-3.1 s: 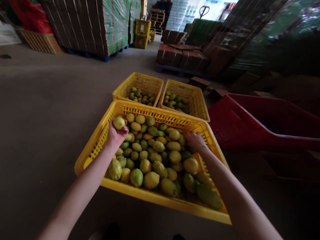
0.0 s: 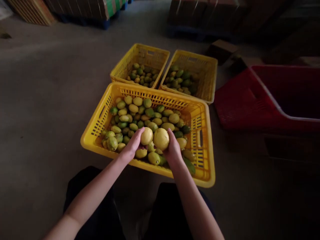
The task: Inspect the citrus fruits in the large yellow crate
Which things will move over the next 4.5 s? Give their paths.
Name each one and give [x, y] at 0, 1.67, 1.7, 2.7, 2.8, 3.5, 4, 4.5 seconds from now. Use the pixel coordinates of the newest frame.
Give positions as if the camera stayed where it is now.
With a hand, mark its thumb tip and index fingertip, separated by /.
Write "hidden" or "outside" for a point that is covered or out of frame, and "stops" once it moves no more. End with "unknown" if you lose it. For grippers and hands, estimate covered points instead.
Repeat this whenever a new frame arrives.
small yellow lemon: [146, 136] [144, 138] [144, 138] [137, 132] [136, 133] [133, 134] [133, 132] [135, 133]
large round yellow lemon: [161, 139] [162, 146] [162, 146] [161, 141] [160, 141] [159, 142] [162, 143] [156, 141]
left hand: [144, 126]/[148, 132] [142, 133]/[143, 130] [142, 133]/[141, 130] [134, 131]/[142, 128] [134, 130]/[140, 128] [128, 131]/[132, 130] [130, 132]/[133, 127] [131, 131]/[136, 127]
right hand: [166, 127]/[162, 132] [168, 134]/[163, 137] [168, 134]/[163, 137] [166, 135]/[162, 135] [166, 134]/[162, 134] [166, 135]/[161, 135] [169, 135]/[165, 135] [162, 134]/[158, 133]

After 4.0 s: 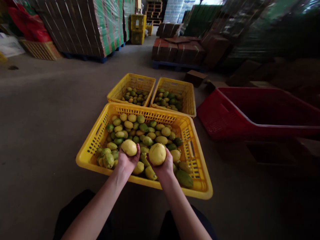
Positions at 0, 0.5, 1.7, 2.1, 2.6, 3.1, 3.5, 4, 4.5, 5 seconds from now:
small yellow lemon: [129, 147] [132, 149] [132, 144] [129, 149] [136, 145] [143, 114] [137, 102] [128, 85] stops
large round yellow lemon: [157, 154] [151, 152] [146, 145] [150, 147] [159, 144] [172, 145] [172, 149] [137, 162] [159, 103] [159, 103]
left hand: [127, 145]/[129, 140] [128, 144]/[132, 140] [127, 138]/[133, 140] [128, 138]/[132, 138] [136, 137]/[139, 138] [142, 108]/[147, 109] [137, 132]/[139, 130] [127, 158]/[127, 151] [125, 166]/[126, 158] [131, 171]/[131, 159]
right hand: [162, 145]/[158, 146] [156, 145]/[152, 145] [148, 139]/[144, 141] [152, 136]/[146, 138] [162, 137]/[158, 135] [174, 138]/[171, 137] [173, 140]/[171, 140] [143, 148]/[140, 149] [162, 122]/[162, 121] [118, 137]/[119, 132]

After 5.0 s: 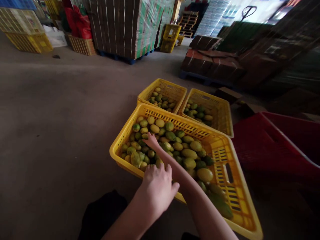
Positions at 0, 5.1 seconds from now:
right hand: [145, 139]/[147, 134] [202, 151]/[195, 153]

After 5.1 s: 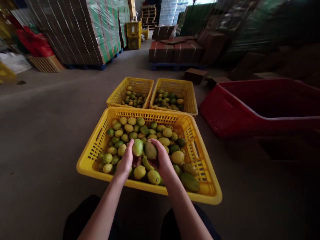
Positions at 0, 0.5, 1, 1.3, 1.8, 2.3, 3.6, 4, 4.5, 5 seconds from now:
dark green lemon with pale patch: [150, 150] [148, 151] [150, 149] [150, 150] [149, 149] [155, 150] [156, 154] [153, 152] [163, 149] [160, 150]
right hand: [151, 138]/[149, 142] [147, 141]/[146, 141] [152, 140]/[151, 142] [151, 137]/[150, 140] [152, 138]/[149, 140] [158, 141]/[152, 142] [160, 143]/[158, 147] [157, 143]/[151, 141] [166, 135]/[160, 139] [165, 137]/[161, 139]

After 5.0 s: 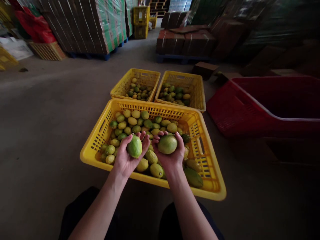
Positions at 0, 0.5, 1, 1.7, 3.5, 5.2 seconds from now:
bright green and yellow lemon: [134, 147] [135, 143] [137, 137] [142, 135] [143, 152] hidden
dark green lemon with pale patch: [167, 144] [158, 136] [158, 135] [159, 134] [165, 143] hidden
left hand: [133, 135]/[135, 131] [129, 136]/[133, 131] [131, 134]/[140, 130] [145, 142]/[137, 127] [146, 145]/[147, 148] [127, 154]/[125, 156]
right hand: [173, 131]/[169, 133] [162, 133]/[162, 131] [159, 130]/[158, 130] [152, 145]/[161, 127] [167, 132]/[163, 136] [145, 112]/[146, 112]

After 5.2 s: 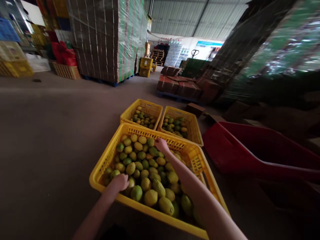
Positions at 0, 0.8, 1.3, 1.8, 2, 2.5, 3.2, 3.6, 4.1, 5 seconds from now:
large oval yellow-green lemon: hidden [150, 140] [223, 172] [202, 174] [195, 175] [188, 170] [180, 176] [186, 171] [180, 173] [172, 176]
small light green lemon: hidden hidden hidden hidden hidden [151, 154] [162, 171] [162, 169] [161, 170] hidden
right hand: [152, 140]/[153, 140] [147, 142]/[152, 137] [233, 166]/[220, 165] unknown

